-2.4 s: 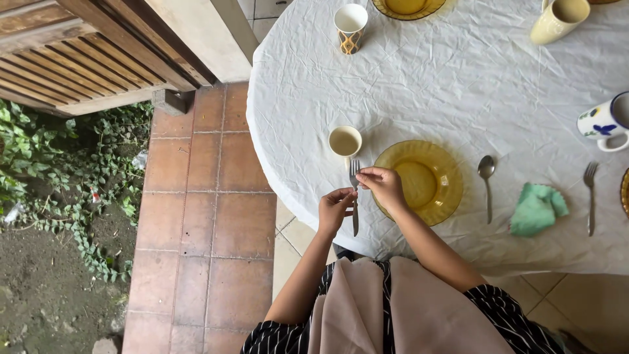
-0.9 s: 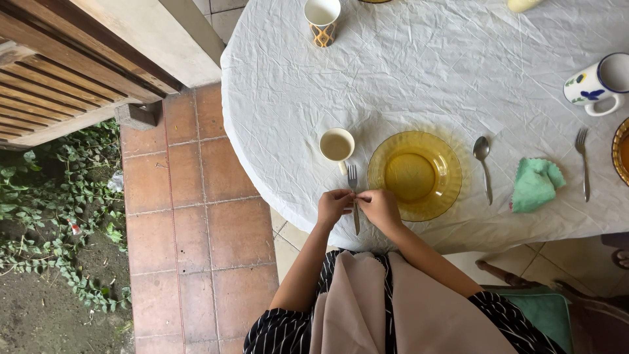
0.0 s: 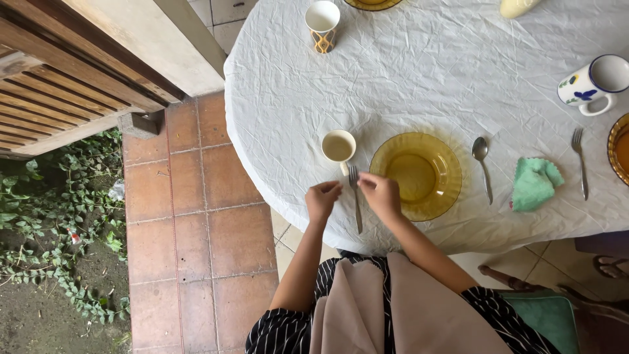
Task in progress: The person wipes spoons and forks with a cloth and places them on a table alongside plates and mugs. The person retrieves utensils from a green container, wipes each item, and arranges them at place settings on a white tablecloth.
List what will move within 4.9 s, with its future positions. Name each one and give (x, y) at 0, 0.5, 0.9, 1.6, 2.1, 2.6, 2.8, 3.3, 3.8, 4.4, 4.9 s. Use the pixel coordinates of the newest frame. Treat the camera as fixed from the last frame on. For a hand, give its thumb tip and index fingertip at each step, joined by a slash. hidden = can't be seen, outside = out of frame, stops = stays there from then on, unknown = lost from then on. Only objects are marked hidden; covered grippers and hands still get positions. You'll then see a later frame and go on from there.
metal fork: (357, 200) (357, 200) (357, 200) (357, 200) (356, 197) (353, 188) (350, 180) (347, 178) stops
cream mug: (339, 148) (338, 147) (348, 115) (350, 110) stops
left hand: (341, 187)/(338, 182) (339, 162)/(322, 142) (345, 133)/(331, 110) (344, 132)/(332, 115) (350, 171)/(346, 160) (347, 161)/(347, 154) (344, 153)/(343, 146) (341, 151)/(339, 144) (338, 150)/(337, 143) (343, 152)/(339, 145) (383, 169)/(380, 161)
right hand: (360, 183)/(358, 174) (349, 160)/(356, 134) (355, 130)/(365, 103) (358, 129)/(369, 107) (356, 164)/(352, 157) (351, 156)/(347, 151) (349, 147)/(345, 143) (345, 146)/(342, 141) (343, 147)/(339, 140) (360, 152)/(355, 144) (428, 160)/(427, 151)

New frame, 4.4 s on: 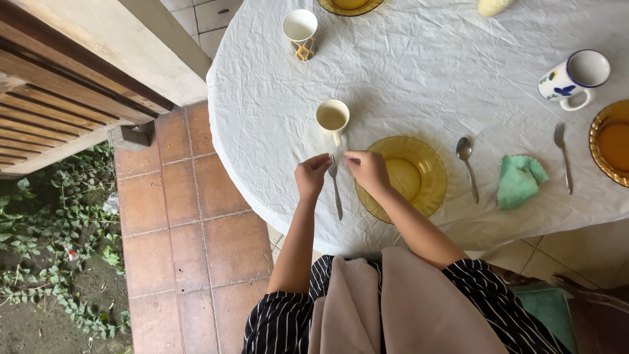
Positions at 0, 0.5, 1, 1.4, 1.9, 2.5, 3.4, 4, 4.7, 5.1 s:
metal spoon: (469, 168) (469, 168) (469, 168) (461, 168) (456, 168) stops
left hand: (331, 162)/(327, 154) (371, 177)/(368, 169) (453, 159)/(449, 151) (452, 148)/(451, 141) (438, 148)/(448, 152) (439, 142)/(435, 137) (555, 155)/(545, 142) outside outside outside
right hand: (348, 161)/(343, 153) (416, 167)/(414, 157) (474, 164)/(474, 156) (468, 160)/(472, 147) (464, 147)/(463, 146) (470, 141)/(469, 139) (582, 142)/(581, 132) outside outside outside

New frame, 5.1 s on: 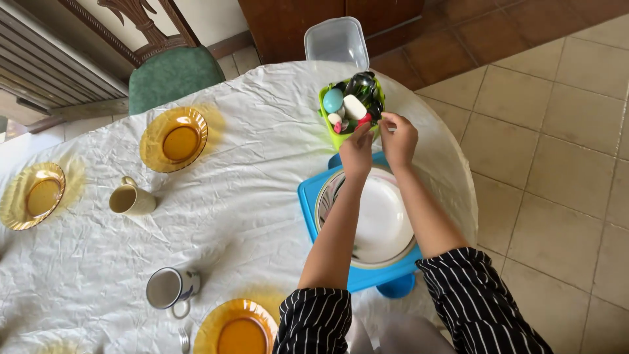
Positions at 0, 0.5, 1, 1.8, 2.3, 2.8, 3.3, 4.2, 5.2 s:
metal spoon: hidden hidden (352, 137) outside outside outside outside outside (380, 342)
mint green cloth: outside outside outside outside outside outside outside outside (384, 326)
left hand: (372, 133)/(370, 124) (369, 116)/(369, 106) (347, 147)/(340, 130) outside outside outside outside outside/(247, 348) (383, 337)/(373, 316)
right hand: (382, 121)/(382, 114) (379, 107)/(378, 106) (364, 131)/(364, 133) outside outside outside outside outside (383, 336)/(377, 329)

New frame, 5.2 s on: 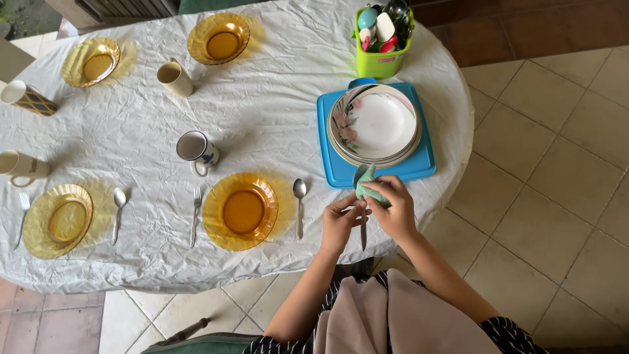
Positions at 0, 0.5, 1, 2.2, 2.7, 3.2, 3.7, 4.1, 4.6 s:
metal spoon: (363, 208) (390, 199) (496, 159) (530, 11) outside outside outside outside outside
mint green cloth: (370, 187) (412, 168) (545, 115) outside outside outside outside outside outside
left hand: (366, 202)/(361, 191) (392, 195)/(389, 182) (499, 156)/(493, 144) (533, 4)/outside outside outside outside outside outside
right hand: (366, 194)/(364, 184) (403, 178)/(402, 167) (522, 134)/(520, 118) outside outside outside outside outside outside

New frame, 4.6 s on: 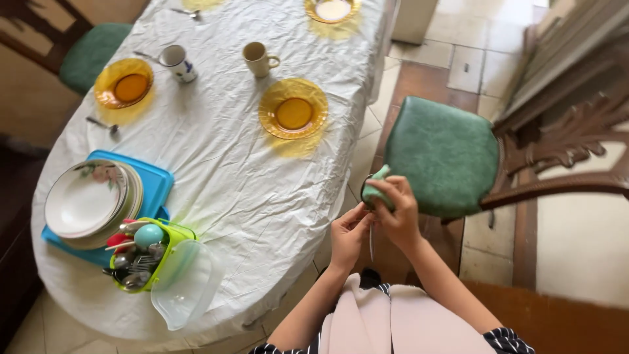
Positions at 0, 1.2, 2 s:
metal spoon: (370, 220) (289, 141) (298, 69)
mint green cloth: (376, 189) (276, 112) (284, 43)
left hand: (374, 214)/(370, 200) (288, 137)/(278, 130) (296, 69)/(284, 64)
right hand: (376, 198)/(370, 183) (277, 119)/(267, 109) (291, 47)/(278, 46)

